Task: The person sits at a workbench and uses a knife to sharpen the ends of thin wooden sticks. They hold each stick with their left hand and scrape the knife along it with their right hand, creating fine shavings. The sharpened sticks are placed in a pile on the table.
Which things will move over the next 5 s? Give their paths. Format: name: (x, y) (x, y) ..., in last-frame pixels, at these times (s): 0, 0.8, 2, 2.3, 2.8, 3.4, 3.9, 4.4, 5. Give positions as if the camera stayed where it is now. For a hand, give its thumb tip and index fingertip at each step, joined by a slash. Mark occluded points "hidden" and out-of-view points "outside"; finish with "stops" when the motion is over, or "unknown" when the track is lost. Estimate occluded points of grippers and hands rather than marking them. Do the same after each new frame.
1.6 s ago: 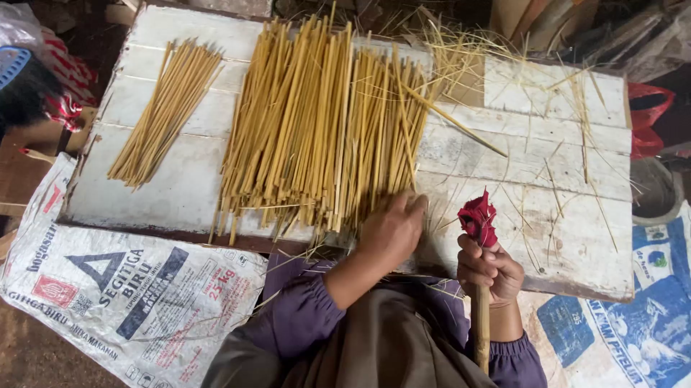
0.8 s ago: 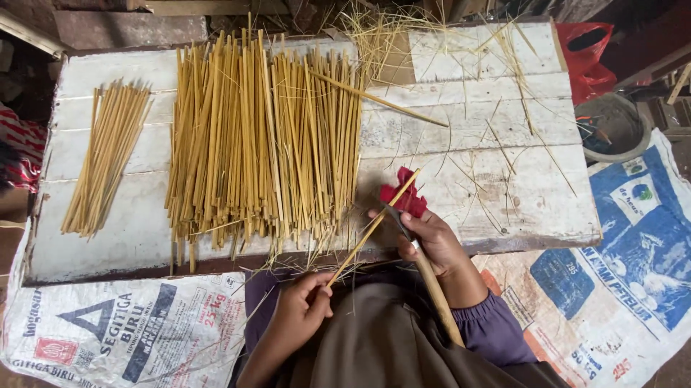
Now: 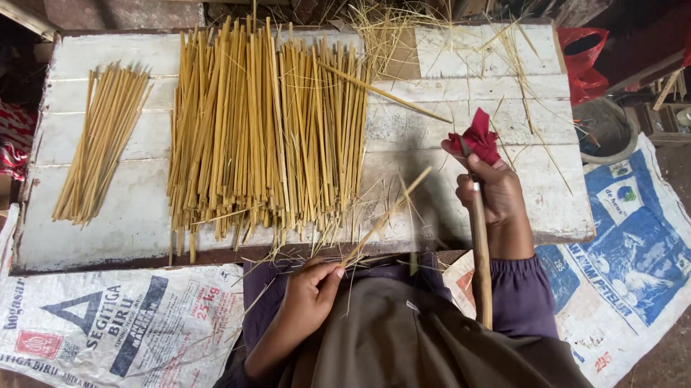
wooden-handled knife: (479, 228) (406, 283) (478, 221) (400, 280) (388, 282) (422, 262) (427, 254) (425, 261) (388, 285)
thin wooden stick: (384, 219) (380, 216) (377, 227) (377, 215) (378, 208) (374, 217) (374, 220) (371, 221) (360, 235)
wide red cloth: (476, 139) (364, 220) (467, 134) (361, 222) (354, 226) (388, 192) (399, 185) (394, 192) (353, 232)
left hand: (341, 271)/(345, 265) (346, 269)/(348, 268) (335, 282)/(338, 276) (340, 270)/(344, 265) (335, 262)/(339, 258) (331, 267)/(332, 260) (330, 266)/(331, 254) (319, 269)/(321, 258) (340, 262)/(343, 259)
right hand: (469, 159)/(461, 143) (367, 244)/(351, 234) (462, 159)/(454, 132) (365, 247)/(344, 228) (356, 252)/(339, 230) (388, 214)/(373, 188) (400, 209)/(383, 175) (394, 216)/(378, 196) (354, 261)/(349, 256)

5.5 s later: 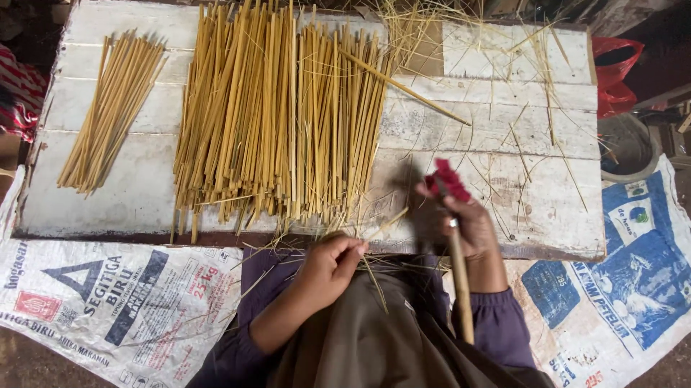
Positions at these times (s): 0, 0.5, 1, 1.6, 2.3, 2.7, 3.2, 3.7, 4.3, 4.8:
wooden-handled knife: (457, 257) (456, 273) (431, 269) (418, 271) (396, 276) (441, 251) (445, 239) (397, 274) (433, 258) (420, 262)
thin wooden stick: (380, 230) (295, 226) (384, 215) (377, 218) (370, 220) (372, 227) (372, 223) (375, 220) (378, 223) (368, 223)
wide red cloth: (447, 181) (437, 201) (419, 195) (407, 201) (376, 210) (428, 175) (435, 165) (374, 207) (407, 181) (399, 187)
left hand: (363, 249)/(368, 246) (332, 212)/(334, 208) (346, 267)/(332, 228) (337, 262)/(341, 253) (335, 262)/(336, 248) (329, 267)/(333, 260) (333, 266)/(337, 260) (338, 261)/(346, 249) (337, 269)/(344, 259) (326, 264)/(334, 250)
right hand: (440, 192)/(432, 179) (460, 208)/(430, 202) (412, 216)/(408, 217) (400, 224)/(389, 198) (372, 235)/(366, 235) (422, 194)/(415, 165) (430, 188)/(423, 155) (372, 235)/(362, 217) (407, 201)/(393, 185) (393, 209)/(379, 198)

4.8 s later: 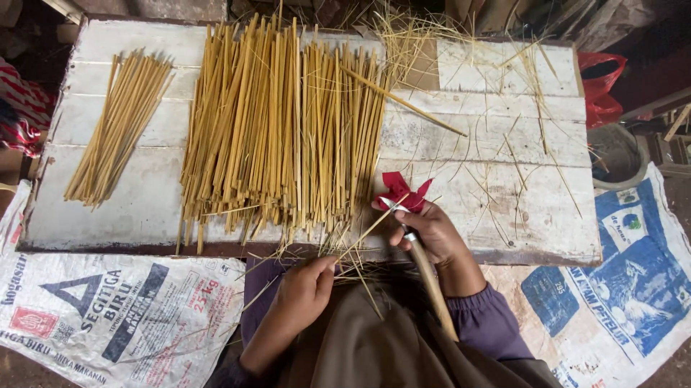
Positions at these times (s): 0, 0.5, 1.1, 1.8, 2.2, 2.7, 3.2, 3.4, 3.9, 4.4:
wooden-handled knife: (423, 266) (387, 294) (464, 249) (441, 267) (448, 267) (389, 295) (459, 249) (382, 290) (426, 265) (442, 255)
thin wooden stick: (370, 230) (362, 238) (335, 236) (403, 218) (411, 219) (403, 212) (386, 230) (388, 208) (375, 216) (367, 230)
wide red cloth: (401, 194) (352, 237) (466, 165) (432, 193) (443, 195) (357, 234) (453, 171) (354, 228) (409, 192) (421, 183)
left hand: (331, 270)/(338, 256) (343, 264)/(349, 263) (324, 248)/(331, 237) (330, 255)/(328, 243) (271, 248)/(278, 262) (343, 262)/(350, 268) (324, 279)/(328, 283) (337, 257)/(340, 257) (321, 269)/(325, 264) (300, 281)/(306, 271)
right hand: (396, 215)/(381, 205) (353, 264)/(346, 260) (474, 186)/(448, 168) (428, 215)/(418, 202) (438, 217)/(424, 205) (357, 260)/(350, 256) (451, 185)/(435, 173) (353, 257)/(344, 249) (405, 210)/(392, 204) (419, 202)/(405, 187)

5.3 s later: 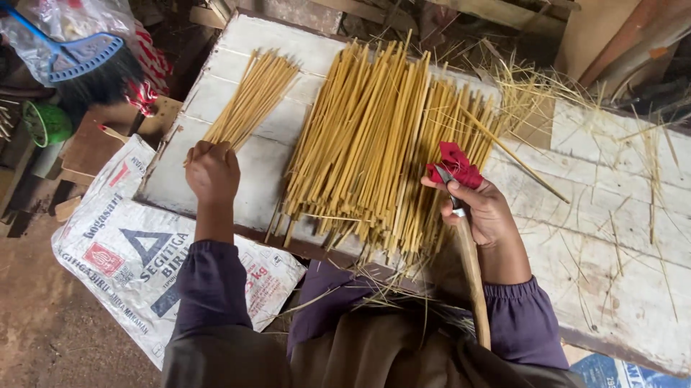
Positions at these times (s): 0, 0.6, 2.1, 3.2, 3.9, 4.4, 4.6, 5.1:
wooden-handled knife: (469, 253) (472, 230) (644, 278) stops
wide red cloth: (456, 166) (477, 165) (444, 244) (440, 259) (467, 266) (467, 305) (456, 268) (483, 268)
left hand: (228, 153)/(229, 147) (244, 147)/(226, 124) (443, 229)/(448, 225) (429, 246)/(436, 232) (483, 272)/(483, 266) (424, 246)/(478, 280) (435, 219)/(435, 211) (470, 326)/(490, 326)
right hand: (448, 186)/(441, 173) (467, 182)/(460, 168) (457, 271)/(453, 268) (445, 269)/(449, 268) (486, 276)/(449, 262) (475, 341)/(450, 325) (465, 343)/(456, 327) (510, 232)/(484, 249)

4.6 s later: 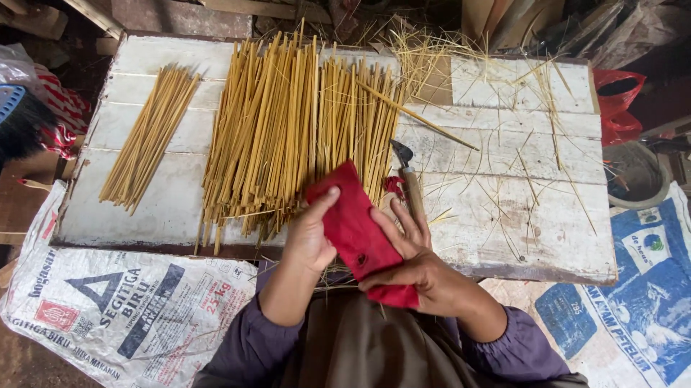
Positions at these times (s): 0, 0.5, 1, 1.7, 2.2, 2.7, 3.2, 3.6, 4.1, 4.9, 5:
wide red cloth: (360, 234) (390, 228) (351, 221) (384, 250) (369, 241) (381, 254) (367, 280) (394, 286) (449, 207) (399, 211) (393, 219)
narrow red cloth strip: (393, 186) (393, 186) (393, 186) (393, 186) (393, 186) (393, 186) (393, 186) (393, 186) (395, 181) (397, 240) (382, 240)
left hand: (336, 193)/(340, 186) (397, 285)/(415, 281) (336, 192)/(335, 183) (343, 258)/(392, 273) (372, 243)/(380, 237) (386, 290)/(396, 285) (362, 259)/(371, 262) (388, 292)/(400, 278) (400, 197)/(392, 183) (380, 235)/(383, 228) (367, 230)/(373, 226)
right hand: (373, 301)/(361, 288) (396, 189)/(379, 210) (372, 273)/(358, 282) (392, 263)/(360, 258) (384, 272)/(357, 267) (391, 253)/(352, 252) (364, 307)/(346, 284) (392, 308)/(357, 301) (460, 204)/(434, 201) (398, 203)/(380, 205) (383, 217)/(370, 225)

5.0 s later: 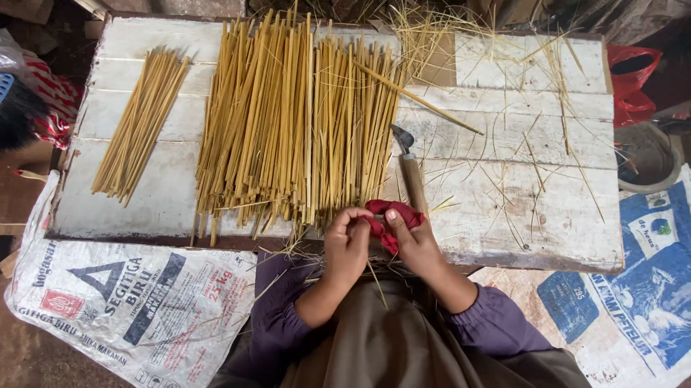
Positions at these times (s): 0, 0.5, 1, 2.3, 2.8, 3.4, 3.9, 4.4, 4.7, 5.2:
wide red cloth: (394, 211) (427, 197) (401, 220) (392, 270) (400, 227) (405, 237) (390, 235) (395, 228) (390, 236) (408, 223)
narrow red cloth strip: (382, 234) (389, 235) (329, 226) (395, 263) (402, 248) (409, 257) (399, 247) (401, 241) (392, 248) (414, 233)
left hand: (367, 223)/(373, 219) (385, 233)/(380, 228) (333, 217)/(351, 217) (406, 240)/(393, 251) (395, 249)/(391, 246) (394, 256)/(406, 247) (394, 251)/(376, 246) (389, 244)/(390, 236) (385, 255)/(390, 251) (389, 247)/(386, 230)
right hand: (383, 209)/(370, 218) (424, 194)/(405, 176) (385, 218)/(364, 211) (411, 263)/(379, 296) (421, 237)/(391, 220) (452, 217)/(388, 234) (442, 226)/(372, 233) (437, 237)/(385, 214) (407, 252)/(379, 242) (386, 231)/(381, 207)

